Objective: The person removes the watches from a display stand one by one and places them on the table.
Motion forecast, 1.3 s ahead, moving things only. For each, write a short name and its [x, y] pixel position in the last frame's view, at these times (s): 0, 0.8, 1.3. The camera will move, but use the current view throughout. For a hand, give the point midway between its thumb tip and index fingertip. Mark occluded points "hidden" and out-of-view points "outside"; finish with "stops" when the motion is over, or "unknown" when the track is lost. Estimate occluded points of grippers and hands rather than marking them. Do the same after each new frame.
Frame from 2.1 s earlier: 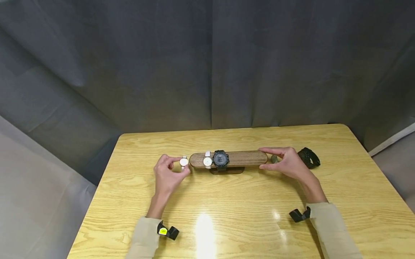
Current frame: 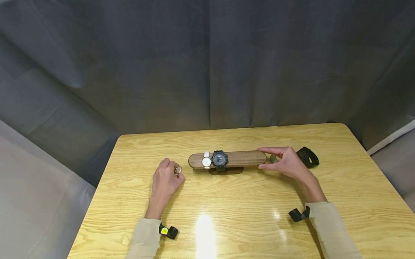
left hand: [184, 170] [189, 159] [200, 159]

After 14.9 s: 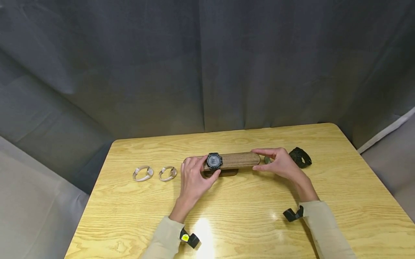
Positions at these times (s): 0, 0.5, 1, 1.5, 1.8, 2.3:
black digital sports watch: [214, 161] [213, 161] [209, 162] [206, 163] [203, 163] [201, 164]
left hand: [220, 162] [219, 163] [215, 163] [212, 164] [209, 165] [207, 165]

